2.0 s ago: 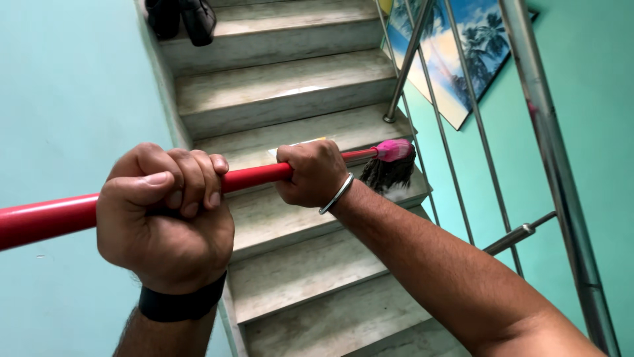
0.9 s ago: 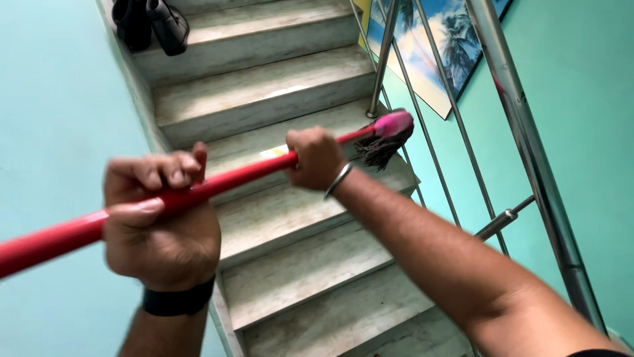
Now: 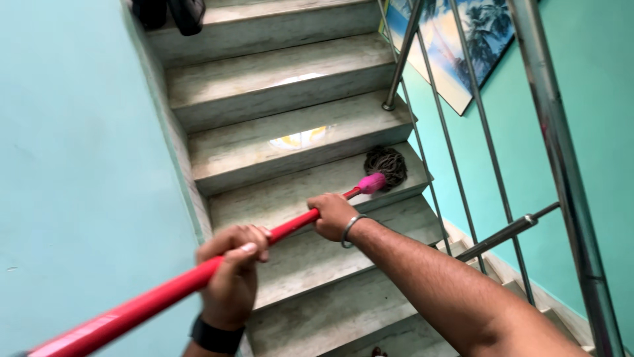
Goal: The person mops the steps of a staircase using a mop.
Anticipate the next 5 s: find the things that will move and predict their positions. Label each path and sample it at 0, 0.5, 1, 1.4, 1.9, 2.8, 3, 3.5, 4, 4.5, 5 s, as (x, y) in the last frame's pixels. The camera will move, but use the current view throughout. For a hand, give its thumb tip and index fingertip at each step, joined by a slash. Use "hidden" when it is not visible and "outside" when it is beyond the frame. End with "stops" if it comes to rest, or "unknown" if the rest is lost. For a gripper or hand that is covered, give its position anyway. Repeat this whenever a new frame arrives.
red-handled string mop: (292, 226) (307, 224) (189, 244) (225, 234) (261, 238) (238, 245) (248, 237) (269, 245) (307, 229) (308, 214) (324, 205)
left hand: (245, 246)/(244, 264) (265, 242)/(280, 251) (63, 284)/(82, 316) (152, 267)/(160, 299) (213, 254)/(220, 270) (249, 227)/(259, 241) (265, 224)/(276, 234) (278, 224)/(283, 239) (292, 226)/(301, 228) (273, 208)/(278, 231) (290, 205)/(301, 223)
right hand: (318, 216)/(315, 215) (332, 214)/(328, 212) (220, 228)/(223, 223) (245, 223)/(251, 223) (276, 233)/(282, 230) (271, 233)/(278, 231) (282, 228)/(282, 222) (301, 227)/(309, 225) (319, 222)/(323, 221) (314, 213)/(318, 213) (331, 201)/(337, 201)

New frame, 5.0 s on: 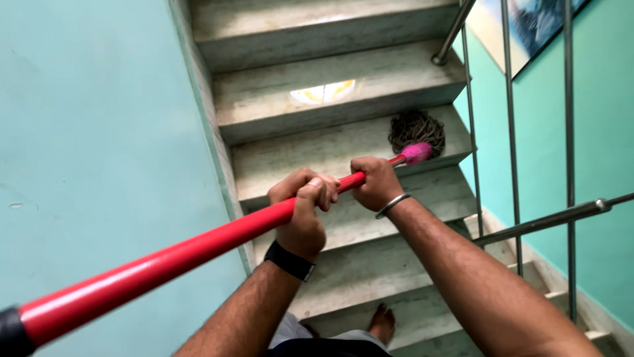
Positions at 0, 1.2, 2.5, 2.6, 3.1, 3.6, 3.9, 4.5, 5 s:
red-handled string mop: (347, 182) (336, 179) (291, 213) (300, 211) (364, 182) (321, 202) (251, 229) (221, 244) (315, 211)
left hand: (312, 181)/(322, 201) (317, 187)/(328, 185) (266, 244)/(273, 256) (278, 241)/(286, 254) (351, 197)/(356, 207) (305, 229)/(321, 237) (231, 281)/(249, 286) (190, 294)/(197, 308) (284, 234)/(291, 244)
right hand: (354, 178)/(359, 179) (337, 165)/(354, 166) (297, 207)/(299, 202) (306, 205)/(305, 201) (359, 178)/(364, 175) (317, 197)/(321, 193) (247, 222)/(252, 219) (223, 242)/(232, 239) (325, 208)/(325, 208)

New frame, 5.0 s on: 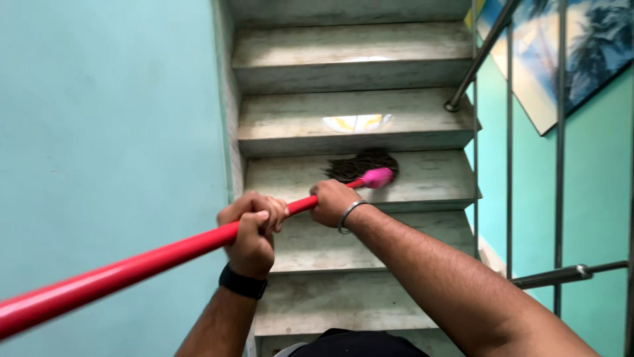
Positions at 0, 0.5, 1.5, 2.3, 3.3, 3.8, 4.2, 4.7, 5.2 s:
red-handled string mop: (300, 205) (364, 201) (368, 189) (362, 199) (360, 212) (365, 195) (385, 184) (325, 212) (362, 206)
left hand: (259, 215)/(264, 225) (342, 197)/(347, 209) (354, 188)/(356, 198) (345, 198)/(352, 207) (334, 212)/(343, 218) (332, 193)/(340, 204) (376, 176)/(382, 185) (294, 211)/(302, 221) (340, 208)/(344, 219)
right hand: (315, 207)/(317, 208) (377, 201)/(376, 198) (369, 190)/(374, 187) (367, 201)/(369, 198) (375, 212)/(372, 209) (377, 194)/(372, 183) unknown

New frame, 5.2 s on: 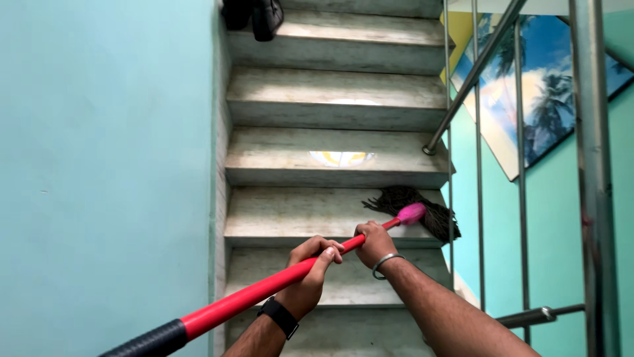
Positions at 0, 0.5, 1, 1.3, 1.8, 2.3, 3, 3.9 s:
red-handled string mop: (350, 244) (267, 254) (183, 261) (197, 249) (249, 251) (337, 233) (221, 239) (210, 241)
left hand: (329, 250)/(334, 261) (228, 270)/(239, 282) (111, 288)/(133, 296) (137, 267)/(158, 276) (196, 263)/(208, 270) (311, 235)/(320, 242) (163, 241)/(181, 251) (142, 242)/(157, 248)
right hand: (355, 242)/(358, 241) (279, 251)/(279, 248) (210, 254)/(208, 253) (219, 246)/(219, 247) (276, 250)/(274, 248) (340, 230)/(352, 229) (241, 231)/(253, 233) (243, 239)/(246, 232)

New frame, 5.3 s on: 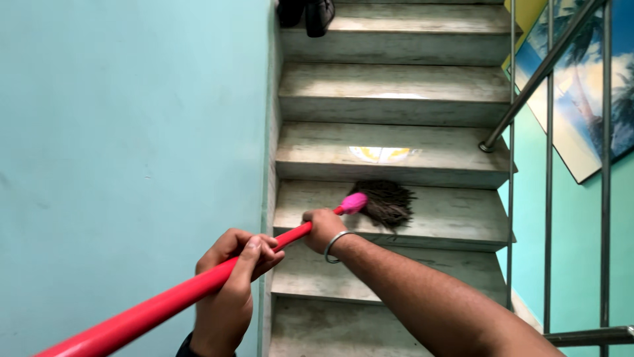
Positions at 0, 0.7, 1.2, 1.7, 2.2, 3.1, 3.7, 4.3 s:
red-handled string mop: (291, 236) (255, 236) (315, 238) (358, 228) (327, 238) (265, 305) (262, 307) outside
left hand: (256, 237)/(269, 253) (229, 254)/(243, 259) (279, 239)/(289, 249) (327, 222)/(336, 233) (289, 237)/(299, 249) outside/(262, 354) outside outside
right hand: (306, 231)/(306, 230) (267, 234)/(269, 232) (336, 238)/(336, 237) (383, 231)/(380, 230) (349, 234)/(352, 233) (267, 267)/(269, 265) (258, 272)/(269, 266) (229, 321)/(244, 317)

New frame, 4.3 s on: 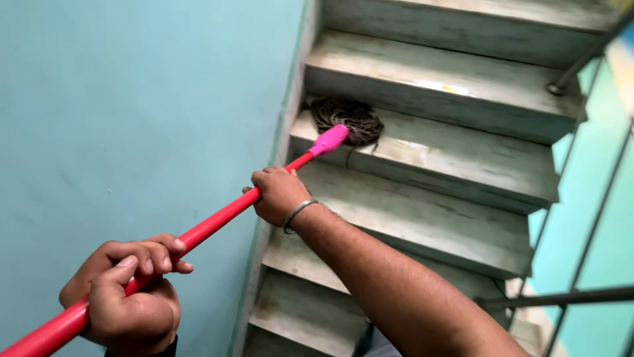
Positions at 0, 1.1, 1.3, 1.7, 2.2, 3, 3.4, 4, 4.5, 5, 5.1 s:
red-handled string mop: (223, 217) (398, 284) (417, 280) (366, 256) (286, 237) (239, 241) (314, 248) (376, 255) (291, 230) (243, 220) (248, 223)
left hand: (129, 265)/(153, 273) (366, 293)/(377, 303) (398, 294)/(406, 301) (336, 257)/(344, 269) (237, 240)/(249, 253) (190, 260)/(206, 268) (270, 263)/(285, 273) (351, 256)/(360, 263) (254, 235)/(267, 244) (207, 236)/(217, 243) (216, 240)/(226, 246)
right hand: (249, 194)/(263, 197) (412, 274)/(412, 273) (422, 262)/(427, 264) (388, 249)/(384, 245) (313, 230)/(309, 226) (258, 236)/(256, 236) (337, 243)/(333, 242) (383, 244)/(394, 247) (305, 220)/(315, 223) (248, 213)/(262, 212) (253, 214)/(266, 213)

